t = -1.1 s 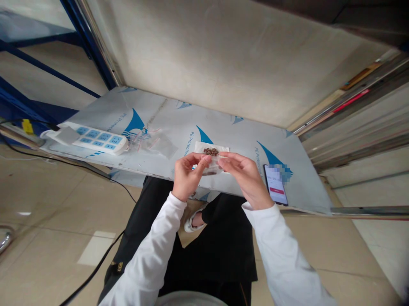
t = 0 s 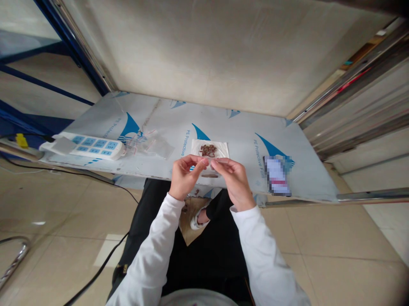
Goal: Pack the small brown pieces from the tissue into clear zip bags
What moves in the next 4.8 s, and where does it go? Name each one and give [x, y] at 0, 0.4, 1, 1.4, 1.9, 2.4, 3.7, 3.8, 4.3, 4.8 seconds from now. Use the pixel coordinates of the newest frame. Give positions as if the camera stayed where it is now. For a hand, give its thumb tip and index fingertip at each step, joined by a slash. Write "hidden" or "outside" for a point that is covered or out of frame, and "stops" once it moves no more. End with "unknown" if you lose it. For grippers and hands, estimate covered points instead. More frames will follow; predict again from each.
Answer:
small clear zip bag: [210, 169] [211, 168] [208, 171] [208, 173] [210, 175] [214, 177] [238, 154] stops
small clear zip bag: hidden hidden hidden hidden hidden hidden [189, 169] [192, 178] [206, 190] [195, 189]
left hand: [208, 160]/[206, 163] [205, 160]/[204, 163] [210, 164]/[209, 166] [215, 166]/[215, 167] [215, 167]/[217, 169] [199, 161]/[204, 170] [196, 180]/[186, 153] [206, 197]/[192, 154] [210, 197]/[212, 176] [208, 192]/[199, 183]
right hand: [212, 162]/[212, 161] [216, 162]/[215, 162] [218, 165]/[217, 166] [221, 165]/[219, 167] [219, 166]/[219, 169] [226, 170]/[226, 169] [196, 172]/[196, 167] [198, 176]/[198, 173] [205, 192]/[204, 191] [213, 166]/[212, 164]

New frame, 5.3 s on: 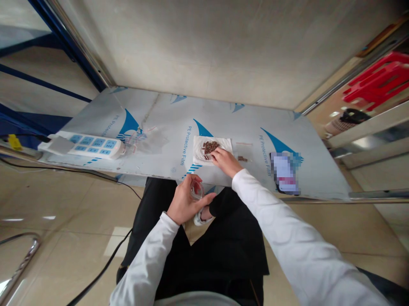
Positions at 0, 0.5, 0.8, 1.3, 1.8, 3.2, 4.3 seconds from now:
small clear zip bag: [197, 190] [196, 186] [201, 182] [202, 185] [194, 182] [194, 186] [200, 181]
left hand: [213, 195]/[201, 184] [210, 187]/[200, 176] [212, 183]/[207, 172] [208, 187]/[207, 176] [205, 179]/[196, 171] [206, 196]/[195, 170] [193, 180]/[193, 181]
right hand: [213, 158]/[209, 158] [214, 156]/[212, 155] [203, 184]/[201, 177] [202, 186]/[197, 185] [206, 157]/[208, 157] [203, 186]/[203, 189] [220, 154]/[217, 152]

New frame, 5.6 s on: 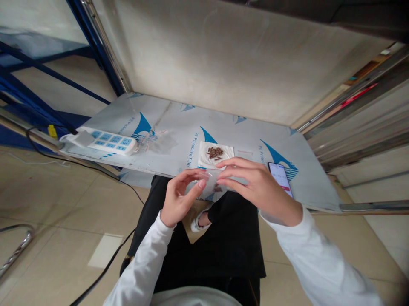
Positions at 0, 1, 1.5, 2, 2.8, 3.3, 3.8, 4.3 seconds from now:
small clear zip bag: [213, 181] [208, 188] [211, 191] [216, 192] [251, 155] [252, 150] stops
small clear zip bag: hidden hidden hidden hidden [152, 142] [154, 138] [193, 175] [210, 194]
left hand: [205, 182]/[207, 176] [205, 184]/[204, 184] [210, 187]/[209, 189] [217, 190]/[218, 192] [159, 146]/[153, 144] [163, 141]/[157, 137] [191, 181]/[185, 176] [208, 200]/[203, 209]
right hand: [223, 181]/[218, 183] [212, 187]/[211, 184] [217, 190]/[216, 191] [221, 191]/[221, 192] [254, 148]/[259, 148] [244, 170]/[249, 162] [205, 176]/[202, 175] [221, 195]/[216, 191]

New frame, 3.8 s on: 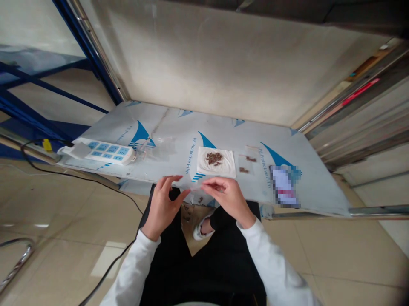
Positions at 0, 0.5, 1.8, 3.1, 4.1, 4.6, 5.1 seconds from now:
small clear zip bag: [190, 184] [208, 204] [201, 207] [207, 187] [203, 188] stops
left hand: [188, 191]/[182, 185] [207, 210]/[202, 220] [211, 208]/[206, 202] [214, 187]/[214, 179] [212, 187]/[206, 181] [210, 186]/[204, 179] [211, 189]/[209, 180]
right hand: [203, 186]/[200, 184] [221, 204]/[215, 201] [220, 165]/[216, 159] [211, 184]/[202, 182] [221, 164]/[218, 161] [216, 166]/[214, 166] [207, 182]/[205, 180]

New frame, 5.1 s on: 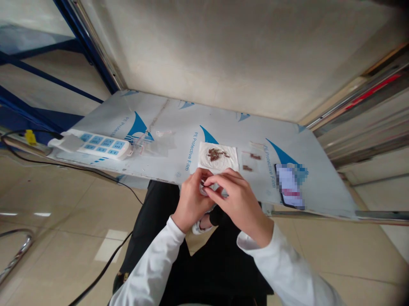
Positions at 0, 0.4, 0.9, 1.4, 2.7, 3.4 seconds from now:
small clear zip bag: [205, 188] [209, 194] [212, 195] [214, 195] [218, 205] [222, 203]
left hand: [214, 190]/[212, 180] [222, 205]/[216, 177] [212, 182]/[210, 183] [213, 186]/[211, 185] [221, 201]/[219, 199] [227, 199]/[224, 200]
right hand: [210, 184]/[209, 181] [217, 195]/[214, 194] [224, 184]/[223, 174] [223, 193]/[220, 187] [226, 204]/[228, 207] [232, 201]/[230, 203]

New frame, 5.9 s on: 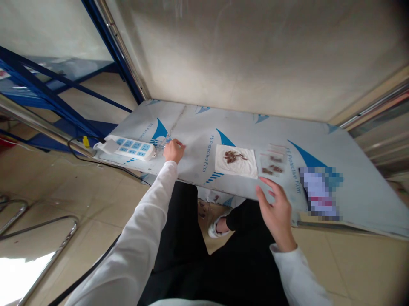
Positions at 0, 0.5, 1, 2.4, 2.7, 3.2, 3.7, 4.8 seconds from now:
small clear zip bag: hidden [224, 186] [229, 208] [218, 203] [216, 203] [217, 200] [225, 192] [222, 194]
right hand: [259, 188]/[262, 178] [234, 185]/[228, 184] [237, 210]/[233, 214] [242, 157]/[238, 155] [243, 157]/[239, 155] [243, 156]/[240, 154] [246, 155]/[245, 152] [240, 165]/[236, 162]

